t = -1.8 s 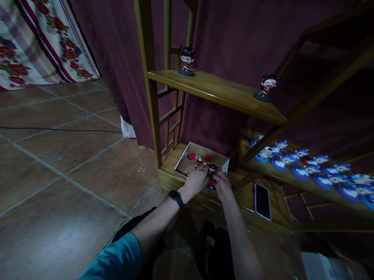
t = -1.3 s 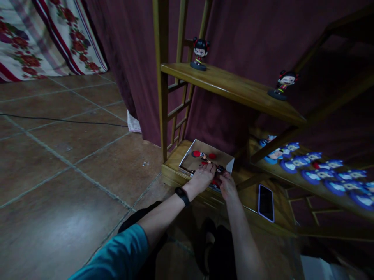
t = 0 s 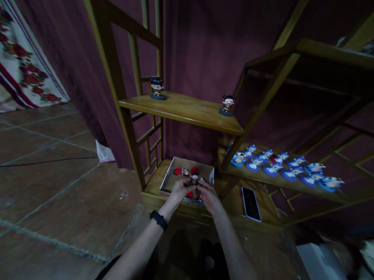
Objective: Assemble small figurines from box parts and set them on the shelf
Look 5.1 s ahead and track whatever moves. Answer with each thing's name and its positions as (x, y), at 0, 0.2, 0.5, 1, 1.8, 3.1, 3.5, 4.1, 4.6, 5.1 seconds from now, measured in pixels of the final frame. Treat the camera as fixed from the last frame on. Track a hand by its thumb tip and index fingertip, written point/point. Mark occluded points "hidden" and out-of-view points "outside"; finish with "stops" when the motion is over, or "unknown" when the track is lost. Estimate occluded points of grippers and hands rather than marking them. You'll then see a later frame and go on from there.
black-haired figurine on round base: (195, 179) (195, 177) (194, 179) (197, 196) (199, 232) (193, 246) (195, 246) (197, 247) (204, 245) (206, 243)
left hand: (198, 188)/(196, 182) (197, 186)/(195, 179) (197, 188)/(192, 181) (200, 209)/(194, 199) (206, 256)/(202, 238) (199, 262)/(196, 244) (199, 265)/(198, 246) (196, 263)/(200, 245) (201, 266)/(200, 240) (199, 263)/(201, 238)
right hand: (199, 187)/(198, 181) (198, 186)/(198, 180) (199, 188)/(198, 181) (204, 208)/(202, 198) (207, 251)/(204, 231) (199, 264)/(199, 246) (197, 261)/(196, 245) (200, 260)/(201, 242) (202, 252)/(204, 236) (203, 250)/(204, 232)

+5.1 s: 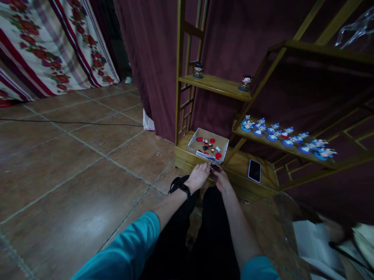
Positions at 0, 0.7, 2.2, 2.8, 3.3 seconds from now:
black-haired figurine on round base: (214, 168) (210, 164) (208, 162) stops

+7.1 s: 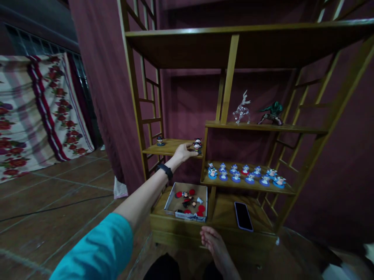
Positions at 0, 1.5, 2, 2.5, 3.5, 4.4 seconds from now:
left hand: (197, 153)/(195, 146) (173, 188)/(172, 186) stops
right hand: (206, 234)/(204, 230) (193, 197)/(194, 198) (194, 200)/(191, 199) (196, 210)/(197, 203) (187, 201)/(188, 198) (194, 187)/(196, 188)

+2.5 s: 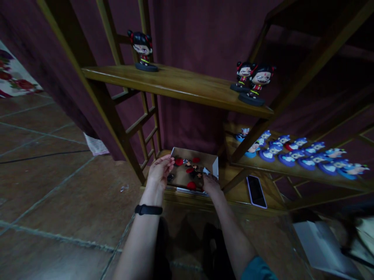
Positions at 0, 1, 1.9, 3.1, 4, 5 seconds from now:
black-haired figurine with red hair ties: (188, 163) (188, 163) (188, 163) (188, 163) (196, 164) (197, 166)
right hand: (203, 186)/(202, 175) (191, 173)/(191, 170) (207, 160)/(208, 161) (208, 162)/(207, 161) (199, 167)/(199, 159) (198, 170)/(196, 161)

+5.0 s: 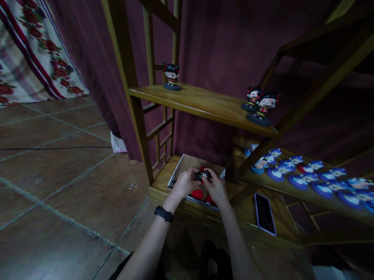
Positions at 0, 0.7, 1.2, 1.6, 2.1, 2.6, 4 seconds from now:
dark round figurine base: (197, 176) (198, 175) (200, 176) (199, 178) (196, 178) (197, 178) (204, 178)
right hand: (204, 178)/(203, 170) (205, 178)/(207, 165) (208, 180)/(203, 175) (207, 182)/(202, 178) (205, 184)/(199, 183) (207, 183)/(206, 167) (209, 175)/(208, 173)

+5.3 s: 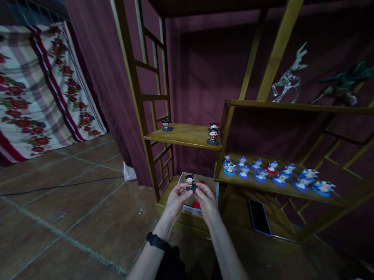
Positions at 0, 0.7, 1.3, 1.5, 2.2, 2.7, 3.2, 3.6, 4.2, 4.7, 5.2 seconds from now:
black-haired figurine with red hair ties: (189, 181) (186, 191) (182, 196) (186, 200) (189, 204) (188, 203) (186, 200) (189, 199) (196, 204) (189, 201) (186, 202)
dark round figurine base: (191, 188) (189, 203) (185, 211) (187, 216) (189, 224) (187, 224) (188, 219) (190, 212) (193, 217) (188, 214) (186, 216)
left hand: (192, 193)/(189, 186) (184, 209)/(187, 197) (176, 218)/(182, 201) (177, 220)/(184, 205) (179, 228)/(187, 212) (179, 227)/(187, 210) (183, 223)/(186, 207) (195, 223)/(187, 207) (197, 229)/(193, 205) (191, 226)/(184, 207) (186, 225)/(186, 203)
right hand: (199, 190)/(198, 185) (191, 209)/(196, 196) (189, 225)/(193, 207) (190, 230)/(194, 216) (194, 239)/(190, 221) (192, 238)/(185, 221) (192, 233)/(187, 215) (201, 216)/(196, 206) (200, 213)/(199, 211) (197, 216)/(196, 206) (193, 218)/(195, 206)

